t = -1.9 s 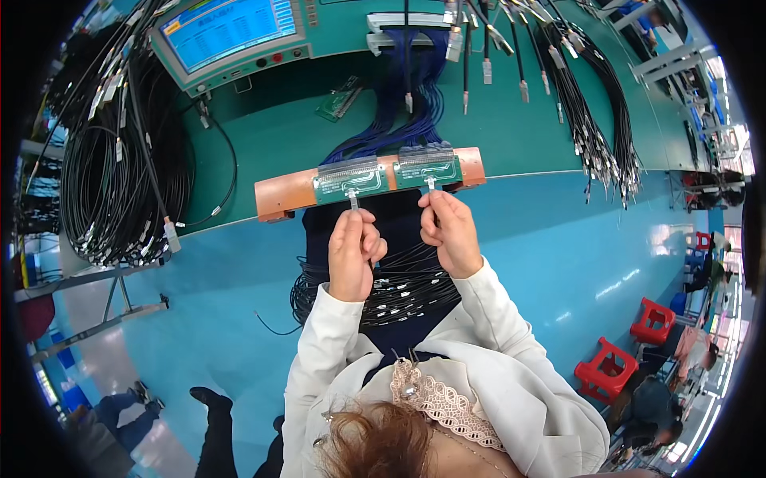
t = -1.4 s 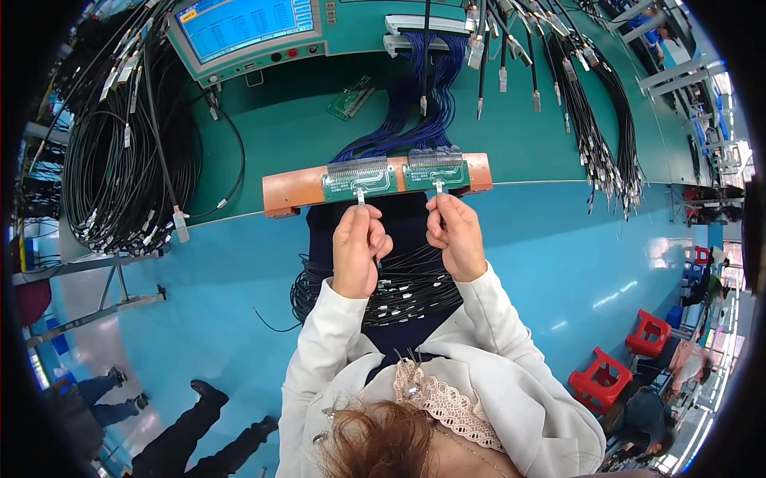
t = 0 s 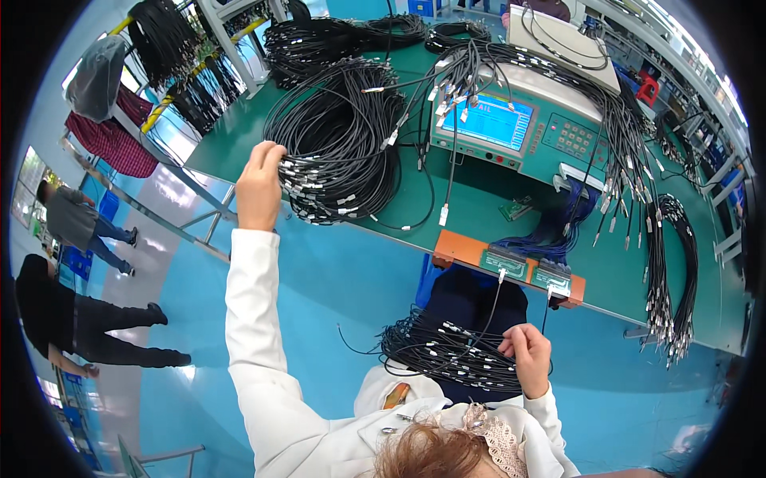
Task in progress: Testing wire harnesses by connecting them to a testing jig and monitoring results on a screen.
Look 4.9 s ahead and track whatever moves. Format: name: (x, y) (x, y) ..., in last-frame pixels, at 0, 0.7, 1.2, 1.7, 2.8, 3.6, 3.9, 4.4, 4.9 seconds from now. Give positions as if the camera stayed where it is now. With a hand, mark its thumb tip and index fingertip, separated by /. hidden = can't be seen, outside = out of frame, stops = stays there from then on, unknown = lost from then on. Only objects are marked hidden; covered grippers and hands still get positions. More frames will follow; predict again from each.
black cable with metal plugs: (488, 325) (488, 325) (488, 325) (488, 325) (556, 353) (527, 389) (493, 373) (482, 361) (484, 359)
black cable with metal plugs: (293, 161) (374, 298) (387, 327) (454, 373) (534, 368) (523, 397) (452, 381) (447, 372) (450, 372)
left hand: (273, 162)/(281, 151) (337, 239)/(333, 224) (204, 177)/(211, 164) (412, 307)/(421, 301) (551, 303)/(566, 282) (181, 222)/(191, 205) (464, 290)/(464, 295) (490, 292)/(495, 298) (491, 294)/(494, 299)
right hand: (516, 329)/(507, 336) (424, 306)/(410, 313) (507, 387)/(496, 384) (584, 336)/(582, 330) (595, 309)/(597, 300) (680, 320)/(672, 315) (580, 316)/(570, 321) (540, 304)/(529, 310) (544, 301)/(533, 308)

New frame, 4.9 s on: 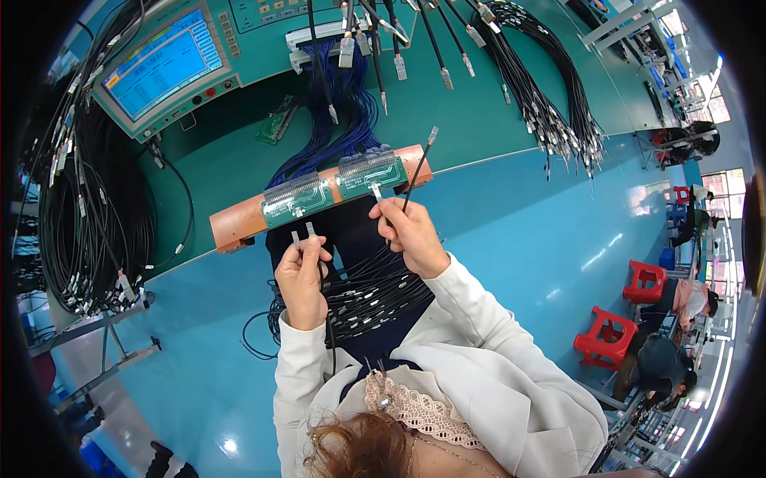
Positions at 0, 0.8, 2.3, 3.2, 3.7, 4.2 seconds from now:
black cable with metal plugs: (359, 311) (357, 310) (367, 312) (322, 302) (349, 299) hidden
black cable with metal plugs: (334, 353) (337, 350) (341, 346) (333, 369) (350, 336) (322, 359)
left hand: (314, 240)/(322, 241) (308, 230)/(315, 232) (310, 222)/(313, 224) (184, 383)/(200, 377) (318, 249)/(316, 255) (231, 297)/(244, 292)
right hand: (384, 202)/(375, 217) (382, 198)/(376, 213) (381, 193)/(376, 205) (530, 236)/(519, 219) (386, 225)/(390, 227) (448, 203)/(433, 209)

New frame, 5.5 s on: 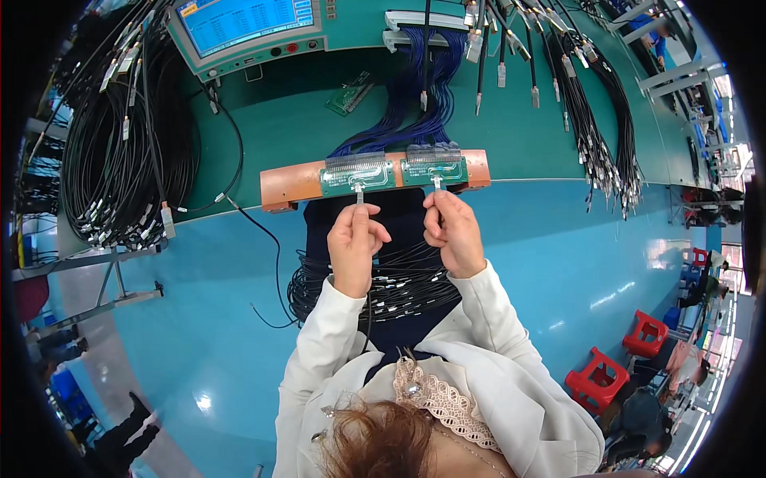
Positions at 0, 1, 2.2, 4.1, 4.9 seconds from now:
black cable with metal plugs: (371, 320) (400, 298) (357, 298) (370, 307) hidden
black cable with metal plugs: hidden hidden (106, 210) (389, 374) (379, 371)
left hand: (362, 209)/(378, 208) (367, 199)/(382, 204) (91, 219)/(98, 228) (355, 232)/(365, 226) (158, 307)/(164, 295)
right hand: (441, 193)/(429, 204) (444, 188)/(431, 197) (353, 259)/(351, 265) (447, 206)/(437, 210) (552, 219)/(544, 202)

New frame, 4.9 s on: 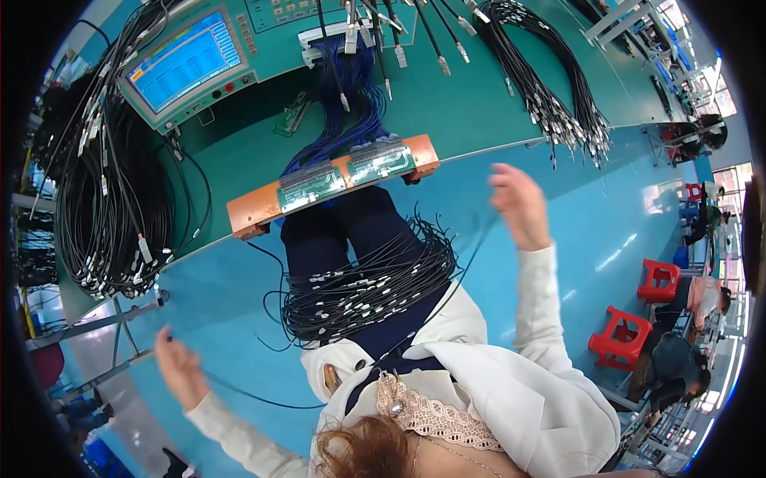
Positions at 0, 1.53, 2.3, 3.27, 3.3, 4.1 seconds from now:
black cable with metal plugs: (371, 368) (396, 330) (383, 315) (382, 286) (381, 287) (324, 269)
left hand: (163, 347)/(167, 336) (332, 225)/(347, 232) (326, 216)/(341, 214) (337, 201)/(345, 203) (325, 209)/(327, 210) (172, 400)/(177, 378)
right hand: (515, 184)/(504, 170) (389, 186)/(382, 192) (395, 180)/(397, 184) (397, 174)/(405, 176) (402, 175)/(410, 178) (330, 180)/(308, 193)

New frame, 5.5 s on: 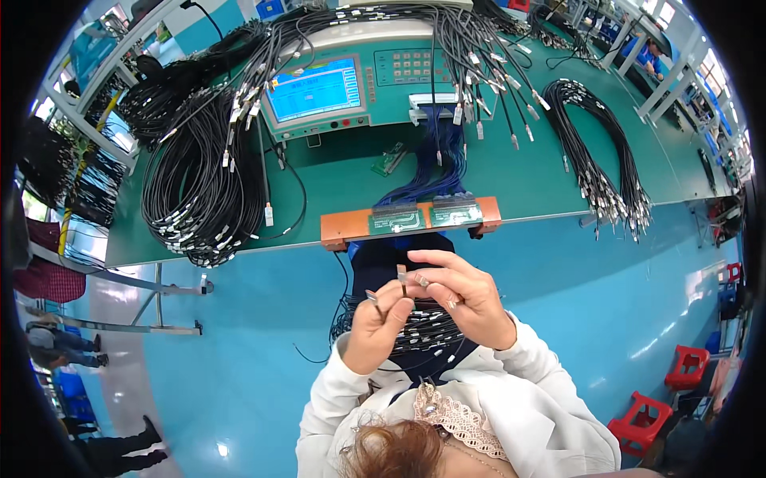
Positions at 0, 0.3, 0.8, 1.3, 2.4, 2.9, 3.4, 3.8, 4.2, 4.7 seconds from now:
black cable with metal plugs: (413, 341) (408, 350) (444, 365) (408, 332) (419, 323) (423, 320) (422, 320) (420, 314) (430, 320) (408, 296)
black cable with metal plugs: (413, 368) (407, 398) (401, 416) (404, 379) (430, 350) (432, 350) (431, 350) (433, 348) (443, 357) (441, 352)
left hand: (411, 306)/(426, 302) (399, 315)/(413, 304) (106, 360)/(87, 333) (325, 275)/(336, 273) (393, 254)/(404, 259) (397, 245)/(409, 251) (399, 247)/(409, 253) (395, 245)/(405, 251) (401, 247)/(410, 252) (384, 251)/(390, 254)
right hand: (433, 286)/(417, 278) (413, 309)/(400, 273) (685, 232)/(668, 224) (476, 247)/(466, 253) (460, 234)/(451, 246) (460, 233)/(452, 245) unknown

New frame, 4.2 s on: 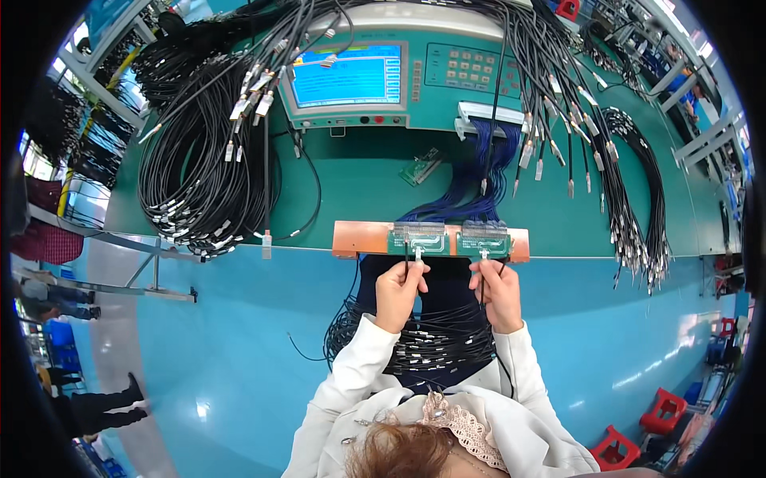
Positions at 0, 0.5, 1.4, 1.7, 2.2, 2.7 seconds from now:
black cable with metal plugs: (437, 347) (419, 319) (419, 319) (419, 319) (419, 319) hidden
left hand: (420, 264)/(428, 270) (401, 267)/(407, 270) (339, 291)/(349, 294) (405, 294)/(397, 283) (253, 325)/(237, 315) (416, 279)/(425, 289)
right hand: (486, 261)/(474, 268) (507, 270)/(498, 271) (542, 289)/(531, 293) (491, 276)/(483, 281) (589, 308)/(588, 305) (485, 273)/(473, 275)

